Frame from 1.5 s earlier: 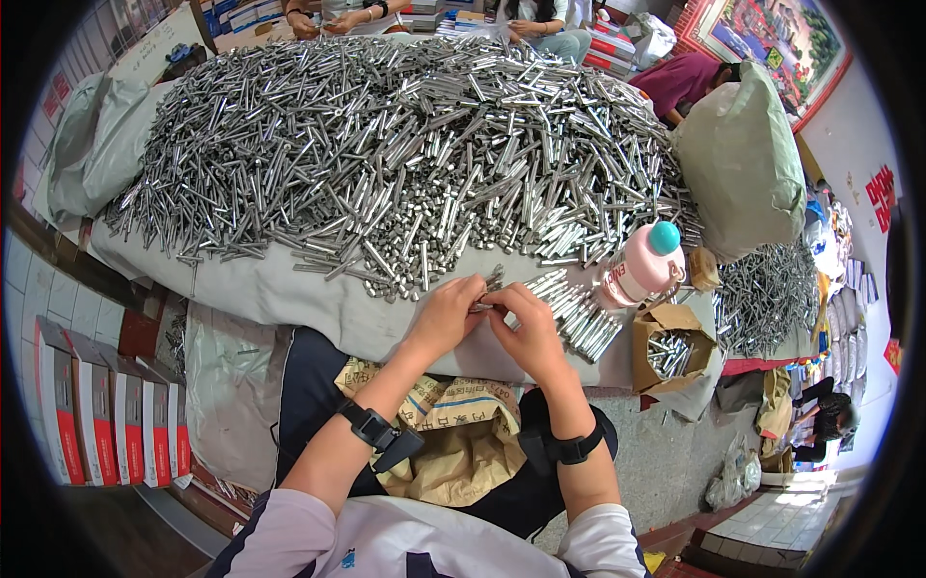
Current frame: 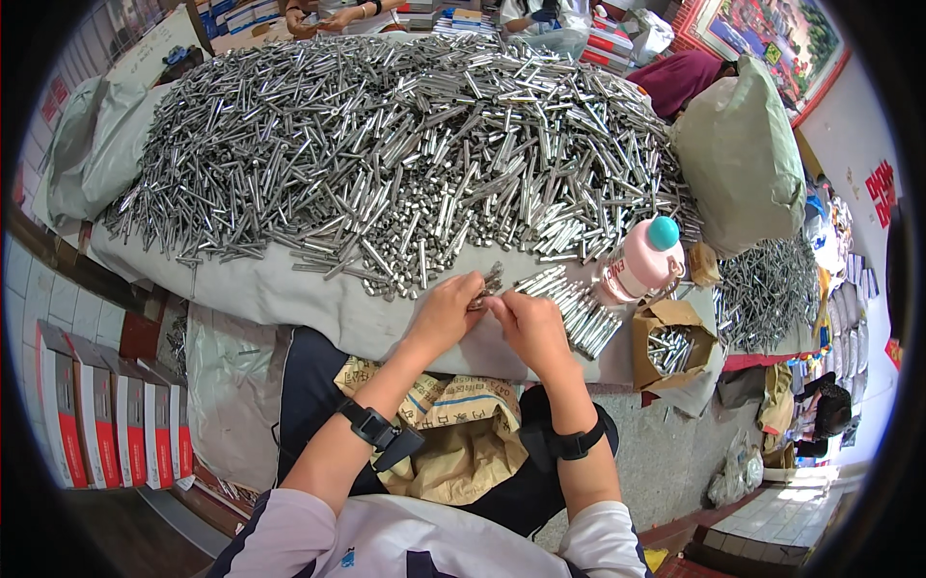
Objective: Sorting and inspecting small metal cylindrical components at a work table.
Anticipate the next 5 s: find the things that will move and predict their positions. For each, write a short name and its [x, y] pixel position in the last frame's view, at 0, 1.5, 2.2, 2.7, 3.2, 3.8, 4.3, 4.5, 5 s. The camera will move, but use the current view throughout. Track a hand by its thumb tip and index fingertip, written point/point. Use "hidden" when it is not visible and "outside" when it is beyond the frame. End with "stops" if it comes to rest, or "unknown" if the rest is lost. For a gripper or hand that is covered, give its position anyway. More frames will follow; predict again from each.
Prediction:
right hand: [491, 310]/[500, 306] [490, 310]/[497, 303] [484, 310]/[483, 298] [487, 312]/[488, 299] [480, 313]/[482, 298] stops

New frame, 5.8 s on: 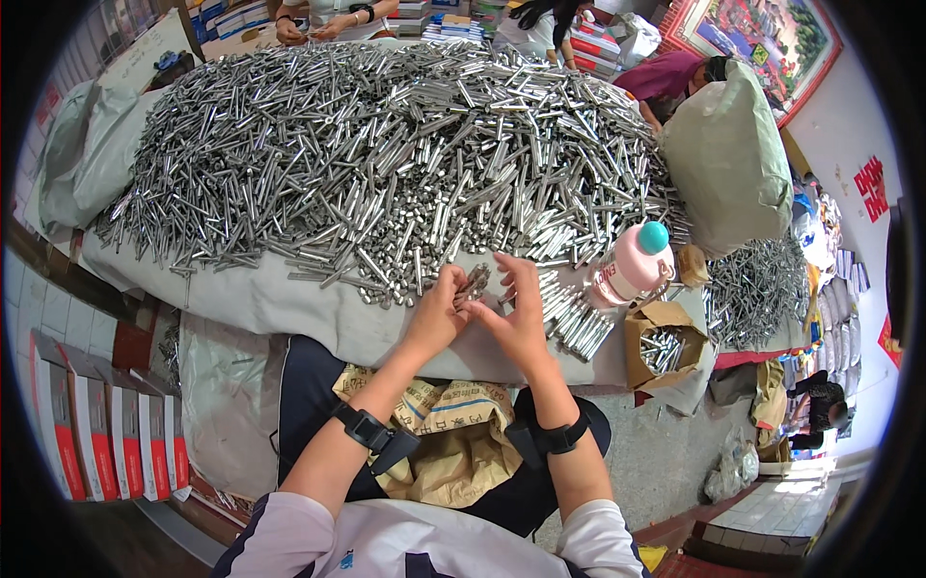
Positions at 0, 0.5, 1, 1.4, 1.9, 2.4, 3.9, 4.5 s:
bundle of silver metal tubes: [472, 286] [454, 289] [470, 292] [513, 295] [603, 291] [591, 296] [585, 314] [582, 310]
left hand: [474, 303]/[460, 283] [466, 299]/[447, 258] [469, 305]/[442, 246] [478, 324]/[473, 268] [509, 328]/[518, 271] [522, 316]/[530, 284] [549, 352]/[573, 325] [554, 348]/[578, 320]
right hand: [469, 305]/[491, 262] [436, 309]/[456, 271] [445, 289]/[452, 281] [517, 264]/[509, 270] [591, 281]/[593, 285] [579, 293]/[592, 301] [596, 310]/[606, 303] [589, 320]/[603, 304]

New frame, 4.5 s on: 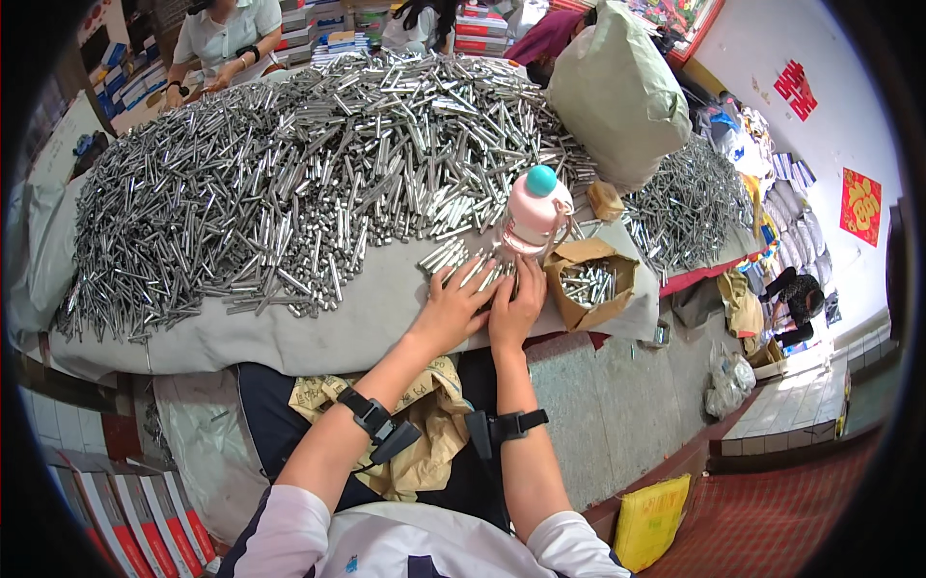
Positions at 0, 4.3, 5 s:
left hand: [485, 312]/[498, 279] [123, 414]/[101, 360] [305, 290]/[288, 263]
right hand: [509, 276]/[518, 258] [769, 421]/[818, 367] [355, 253]/[351, 227]

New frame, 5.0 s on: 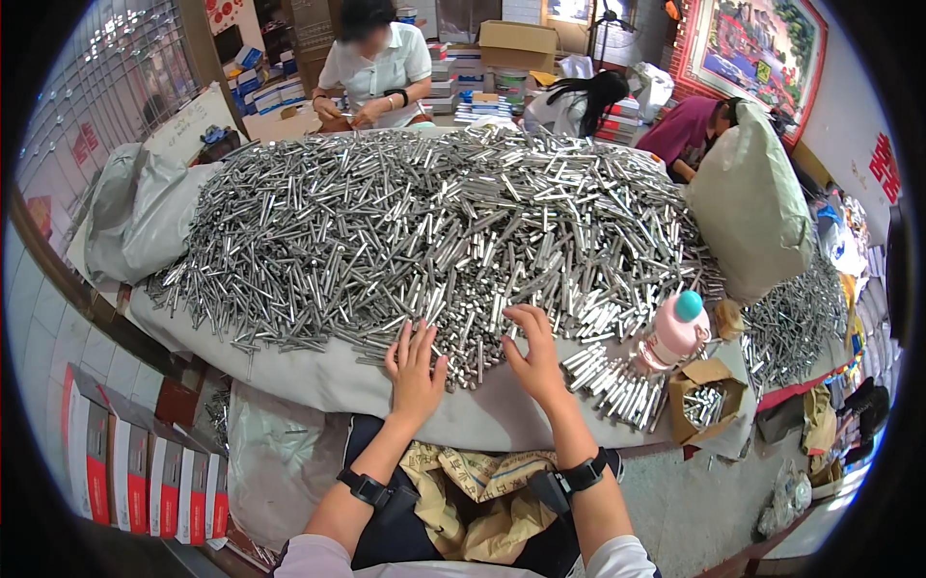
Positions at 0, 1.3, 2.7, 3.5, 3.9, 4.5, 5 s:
small handful of silver metal tubes: hidden hidden [502, 332] [502, 345] [522, 326] [522, 334] [521, 336]
left hand: [443, 359]/[432, 329] [380, 268]/[379, 260] [496, 332]/[497, 318] [498, 338]/[500, 318] [511, 336]/[511, 327] [416, 324]/[415, 311] [511, 358]/[523, 346]
right hand: [506, 340]/[508, 315] [502, 349]/[497, 343] [516, 328]/[496, 327] [505, 351]/[503, 342] [530, 324]/[516, 318] stops

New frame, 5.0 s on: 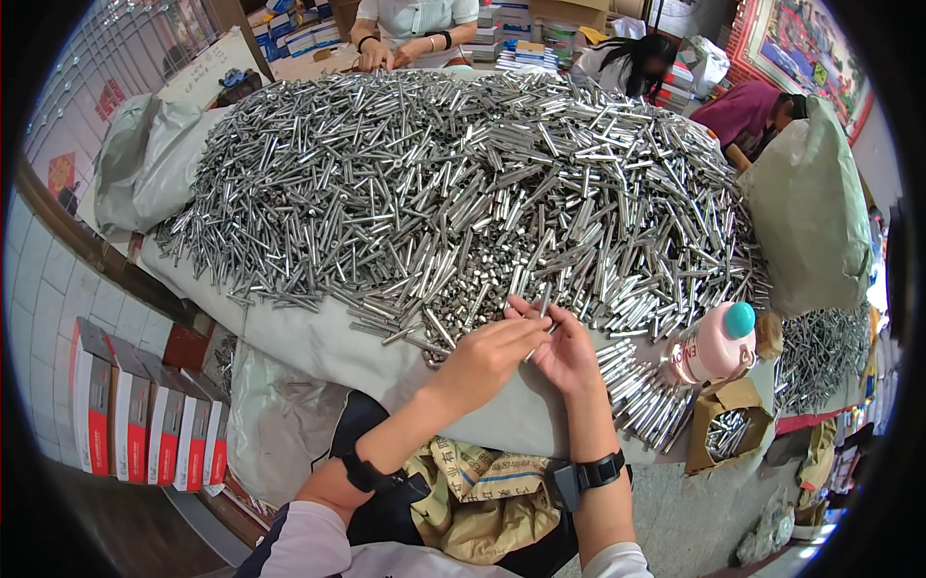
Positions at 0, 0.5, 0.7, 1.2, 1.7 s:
small handful of silver metal tubes: [540, 321] [550, 340] [548, 340] [544, 331] [540, 343]
left hand: [524, 348]/[540, 335] [453, 235]/[448, 208] [423, 208]/[419, 192] [520, 283]/[513, 274] [451, 253]/[431, 217]
right hand: [556, 302]/[536, 304] [556, 306]/[541, 294] [553, 306]/[538, 294] [555, 303]/[533, 295] [541, 313]/[522, 306]

